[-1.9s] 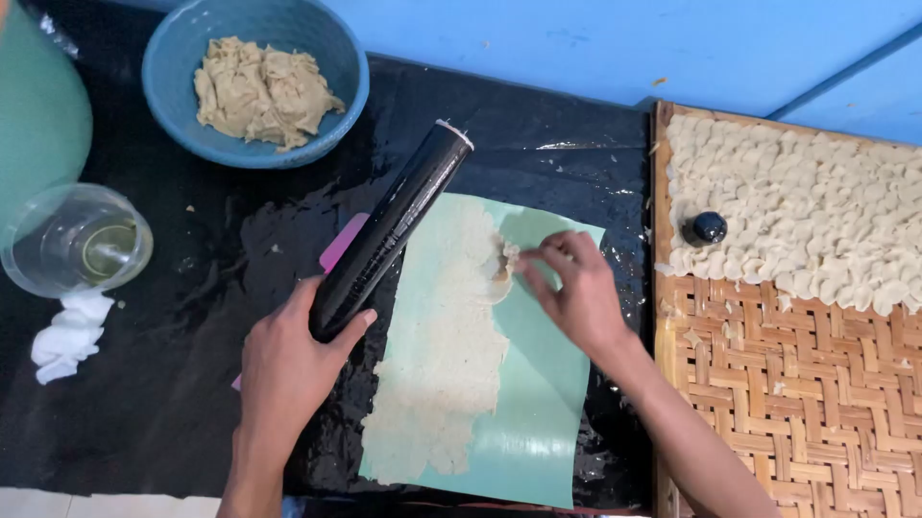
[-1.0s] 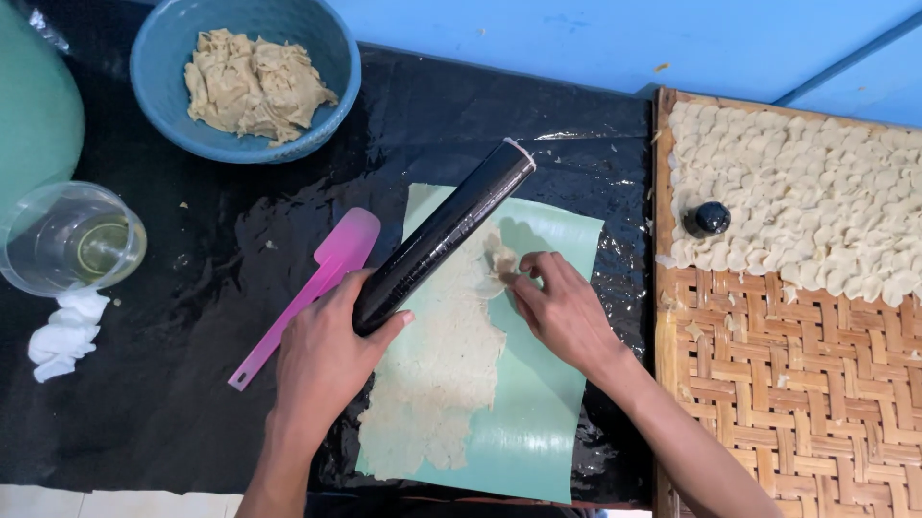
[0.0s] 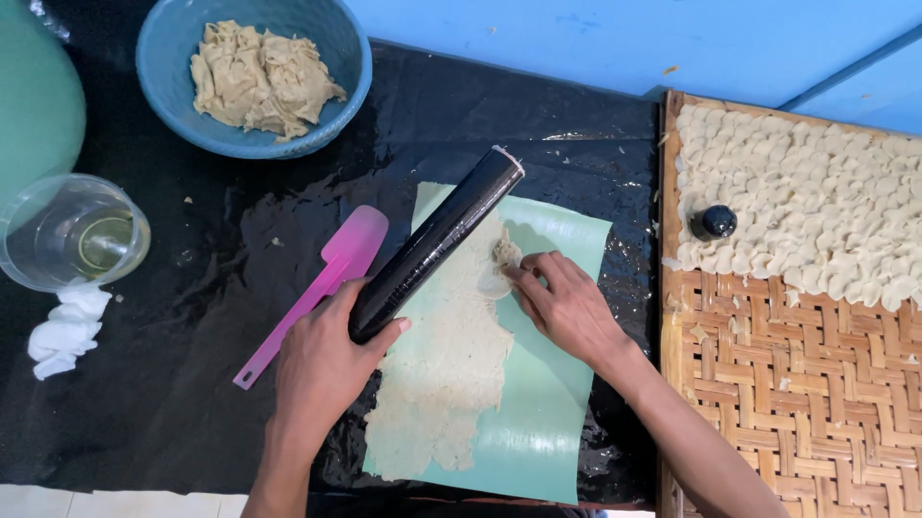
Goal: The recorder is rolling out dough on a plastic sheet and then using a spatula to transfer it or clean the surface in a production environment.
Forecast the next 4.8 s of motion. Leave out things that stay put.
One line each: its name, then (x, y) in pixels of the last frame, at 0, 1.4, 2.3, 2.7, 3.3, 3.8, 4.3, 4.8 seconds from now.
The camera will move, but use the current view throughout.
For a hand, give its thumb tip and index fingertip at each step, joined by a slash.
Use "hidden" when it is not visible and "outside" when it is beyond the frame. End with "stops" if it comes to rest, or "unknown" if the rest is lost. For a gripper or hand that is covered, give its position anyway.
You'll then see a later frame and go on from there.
black rolling pin: (426, 253) (420, 259) (410, 264) (404, 263) (369, 259) (388, 273) (377, 275) (427, 328)
left hand: (405, 325)/(369, 285) (398, 330)/(364, 293) (392, 334)/(357, 298) (388, 335)/(354, 302) (364, 333)/(329, 307) (378, 342)/(340, 310) (370, 345)/(335, 323) (415, 374)/(383, 319)
right hand: (520, 292)/(512, 271) (515, 292)/(520, 275) (528, 296)/(523, 288) (542, 266)/(540, 258) (479, 229)/(480, 227) (536, 256)/(538, 251) (550, 245)/(555, 238) (533, 257)/(531, 258)

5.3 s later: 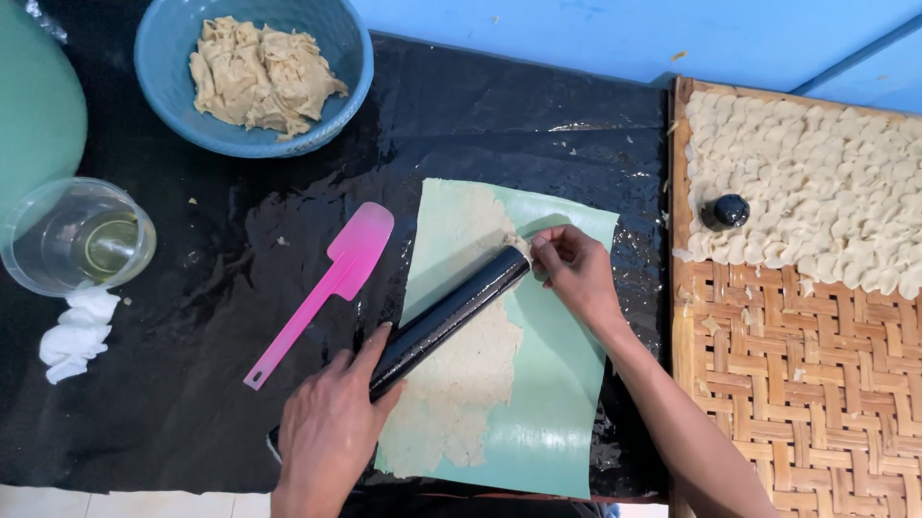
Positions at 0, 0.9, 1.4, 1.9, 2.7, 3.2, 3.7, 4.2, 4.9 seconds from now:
black rolling pin: (411, 350) (377, 309) (430, 291) (474, 252) (475, 269) (468, 249) (463, 218) (471, 241) (484, 281)
left hand: (400, 386)/(382, 318) (373, 367)/(326, 318) (426, 332)/(402, 268) (468, 278)/(462, 212) (463, 297)/(471, 253) (455, 268)/(464, 224) (485, 171)/(463, 126) (482, 265)/(483, 221) (467, 331)/(485, 277)
right hand: (538, 243)/(534, 247) (606, 204)/(603, 197) (646, 189)/(662, 212) (535, 224)/(548, 174) (559, 304)/(571, 264) (544, 249)/(554, 202) (542, 163)/(554, 131) (544, 186)/(551, 153) (549, 295)/(564, 244)

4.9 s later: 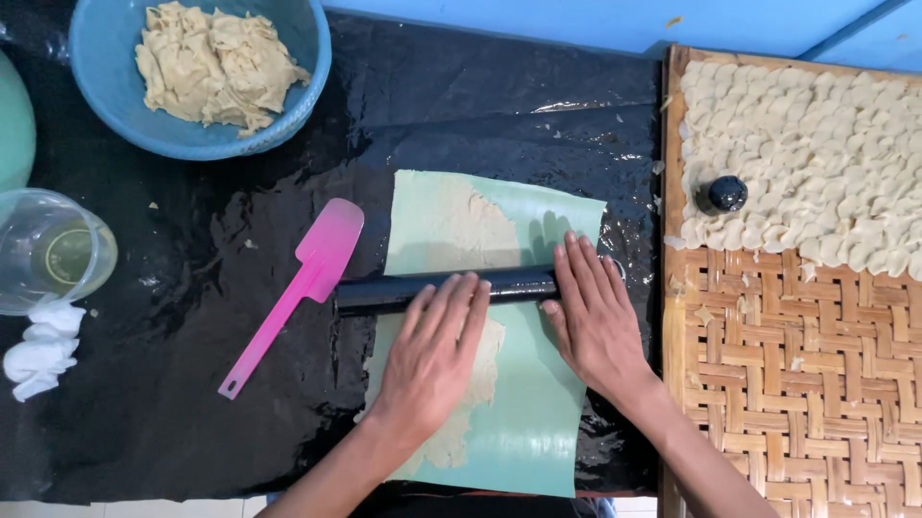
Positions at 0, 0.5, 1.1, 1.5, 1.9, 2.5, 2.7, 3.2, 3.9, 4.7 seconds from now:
black rolling pin: (478, 286) (475, 288) (469, 287) (470, 236) (470, 269) (487, 283) (478, 275) (475, 316) (479, 285) (488, 357)
left hand: (461, 339)/(478, 284) (482, 311)/(462, 250) (483, 309)/(454, 248) (481, 200)/(445, 143) (484, 285)/(453, 225) (465, 307)/(474, 264) (484, 279)/(460, 229) (457, 364)/(454, 305) (480, 302)/(444, 252) (452, 417)/(452, 365)
right hand: (548, 300)/(565, 244) (543, 282)/(560, 227) (531, 291)/(555, 233) (527, 191)/(545, 141) (535, 274)/(562, 218) (563, 236)/(569, 206) (532, 215)/(557, 170) (541, 344)/(571, 287) (530, 233)/(548, 199) (555, 400)/(567, 348)

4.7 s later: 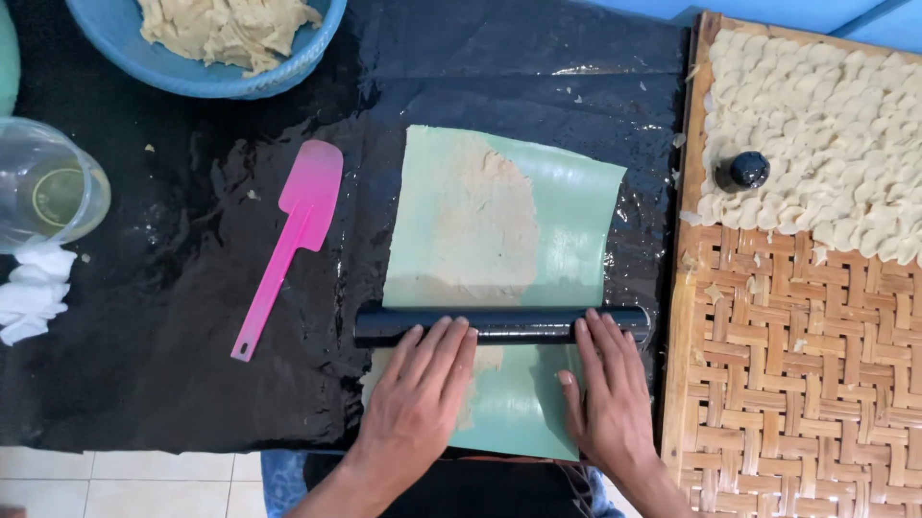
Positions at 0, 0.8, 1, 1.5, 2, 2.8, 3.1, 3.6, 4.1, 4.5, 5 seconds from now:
black rolling pin: (501, 325) (502, 304) (501, 286) (479, 272) (496, 315) (508, 261) (485, 199) (500, 154) (498, 200) (495, 200) (504, 129)
left hand: (461, 383)/(466, 331) (496, 263)/(471, 190) (499, 236)/(470, 170) (460, 319)/(432, 274) (525, 418)/(475, 341) (462, 285)/(477, 239) (494, 201)/(455, 126) (527, 63)/outside (470, 224)/(474, 177) (483, 216)/(480, 143) (506, 110)/(474, 16)
right hand: (565, 372)/(583, 322) (543, 282)/(565, 229) (563, 231)/(593, 179) (457, 194)/(477, 123) (513, 289)/(516, 225) (565, 269)/(578, 226) (543, 202)/(572, 140) (594, 79)/(619, 34) (633, 82)/(631, 62) (537, 224)/(564, 176) (573, 66)/(610, 36)

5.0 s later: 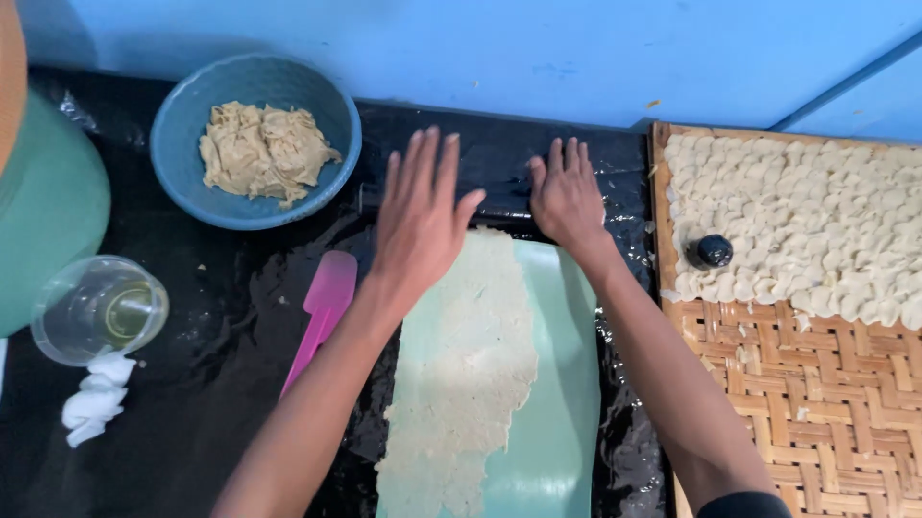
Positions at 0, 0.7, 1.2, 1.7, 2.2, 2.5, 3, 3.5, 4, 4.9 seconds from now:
black rolling pin: (484, 209) (493, 175) stops
pink spatula: (317, 328) (321, 346) (418, 241) (440, 225) (439, 223) (439, 224) (435, 219) (412, 213) (409, 217) (424, 223)
thin scrap of dough: hidden hidden hidden hidden hidden (493, 225) (488, 216) (498, 223) (501, 221) (514, 219)
left hand: (478, 191)/(447, 137) (318, 373)/(305, 361) (410, 251)/(412, 242) (432, 231)/(433, 228) (422, 229)/(437, 222) (421, 229)/(437, 220) (418, 224)/(430, 219) (417, 217)/(406, 217) (410, 224)/(407, 222) (449, 213)/(424, 221)
right hand: (534, 162)/(560, 139) (548, 261)/(543, 238) (549, 266)/(537, 217) (544, 268)/(524, 238) (543, 265)/(528, 240) (543, 262)/(530, 242) (545, 260)/(535, 246) (547, 261)/(537, 247) (546, 262)/(536, 247) (539, 269)/(530, 255)

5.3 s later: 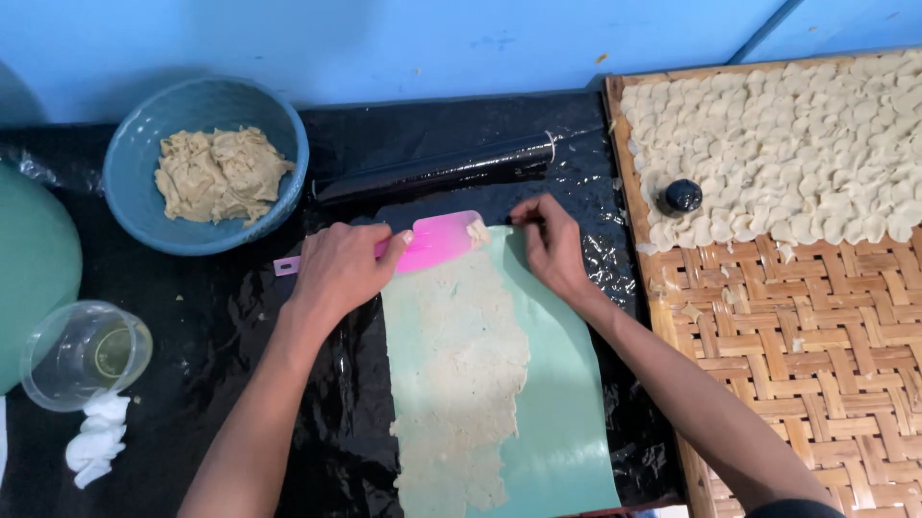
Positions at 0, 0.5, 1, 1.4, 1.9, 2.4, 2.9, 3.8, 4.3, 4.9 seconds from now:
pink spatula: (386, 249) (424, 284) (398, 290) (320, 323) (193, 214) (225, 122) (235, 174) (335, 288) (427, 313) (441, 362)
thin scrap of dough: (477, 230) (501, 243) (495, 251) stops
small dollop of dough: hidden hidden hidden hidden hidden hidden hidden (416, 217) (502, 261) (509, 286)
left hand: (407, 238)/(386, 253) (416, 298)/(425, 255) (396, 320)/(396, 276) (313, 332)/(307, 335) (192, 202)/(199, 206) (271, 137)/(275, 134) (258, 158)/(233, 164) (342, 280)/(328, 291) (410, 343)/(434, 290) (447, 371)/(451, 342)
right hand: (533, 227)/(518, 216) (535, 223)/(520, 214) (537, 222)/(519, 214) (525, 193)/(513, 171) (434, 166)/(438, 133) (428, 176)/(432, 133) (427, 178)/(433, 134) (419, 186)/(423, 139) (412, 189)/(414, 142) (414, 189)/(415, 140)

